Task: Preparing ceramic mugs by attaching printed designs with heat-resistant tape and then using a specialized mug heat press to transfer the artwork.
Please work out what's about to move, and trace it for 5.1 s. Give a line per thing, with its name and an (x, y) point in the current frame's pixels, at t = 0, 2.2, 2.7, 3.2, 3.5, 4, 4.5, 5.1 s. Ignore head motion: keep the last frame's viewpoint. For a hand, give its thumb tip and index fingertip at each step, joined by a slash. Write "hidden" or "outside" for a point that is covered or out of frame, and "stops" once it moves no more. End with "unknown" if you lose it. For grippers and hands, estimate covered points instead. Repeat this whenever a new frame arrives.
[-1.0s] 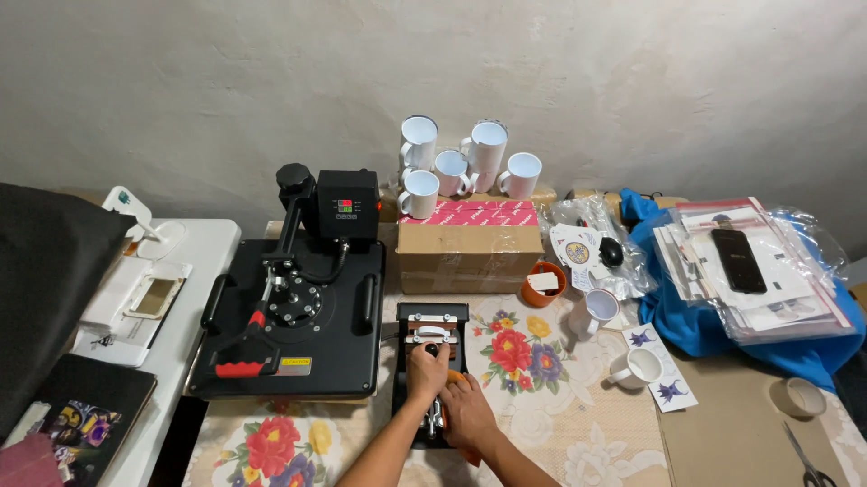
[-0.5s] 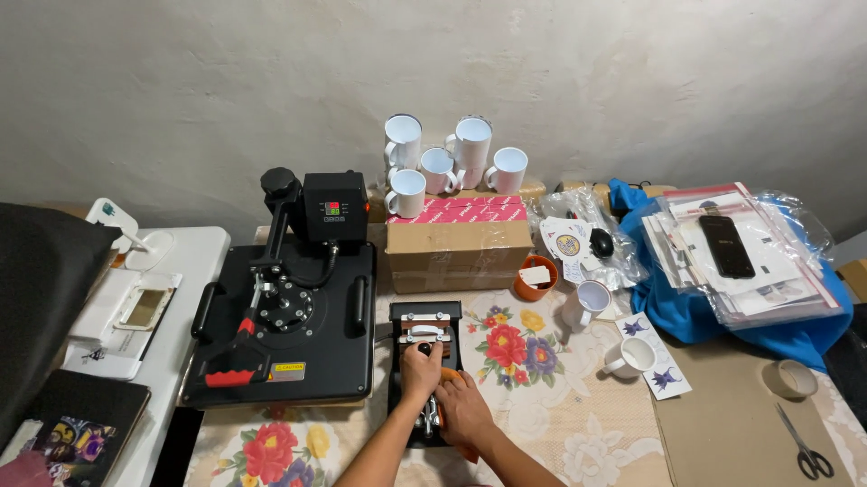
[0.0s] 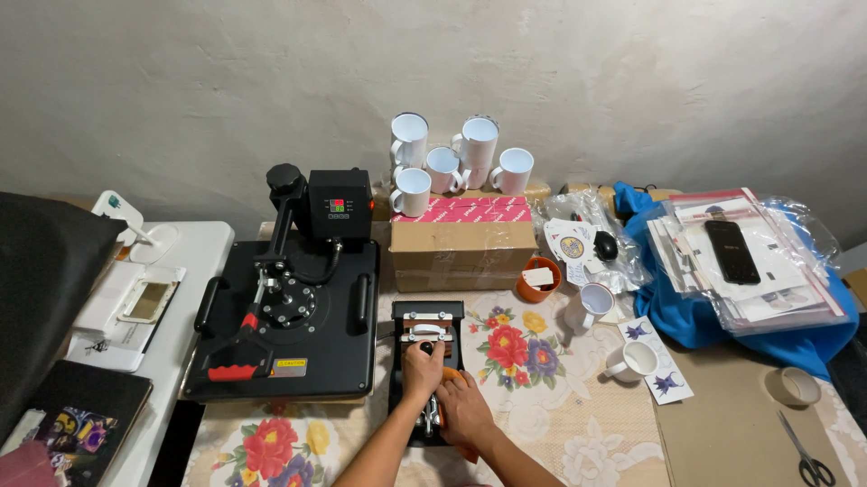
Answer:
orange cloth: (458, 411) (458, 401) (458, 401) (458, 401) (458, 401) (456, 408) (458, 407) (455, 384)

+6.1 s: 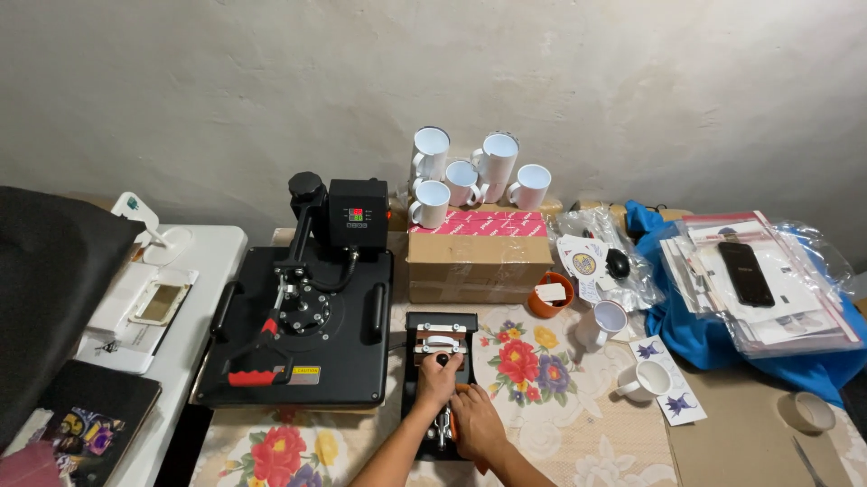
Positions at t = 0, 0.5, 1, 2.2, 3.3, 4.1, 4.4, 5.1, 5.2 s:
left hand: (460, 352)/(449, 372) (454, 339)/(448, 375) (446, 343)/(451, 376) (444, 339)/(452, 373) (448, 340)/(450, 372) (447, 339)/(451, 371) (440, 342)/(452, 375) (469, 346)/(452, 364) (470, 346)/(451, 362)

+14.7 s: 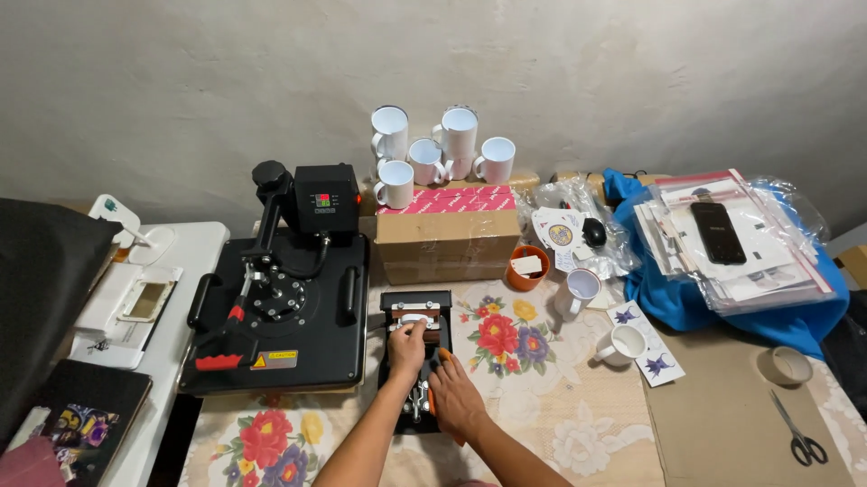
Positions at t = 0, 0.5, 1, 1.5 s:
orange cloth: (444, 399) (442, 407) (448, 388) (444, 353)
mug press lever with black grip: (408, 344) (407, 346) (412, 440) (416, 460)
left hand: (424, 318)/(414, 344) (422, 321)/(416, 347) (429, 480)/outside outside/(437, 476)
right hand: (437, 408)/(434, 382) (439, 412)/(434, 388) (428, 406)/(439, 375) (435, 357)/(445, 335)

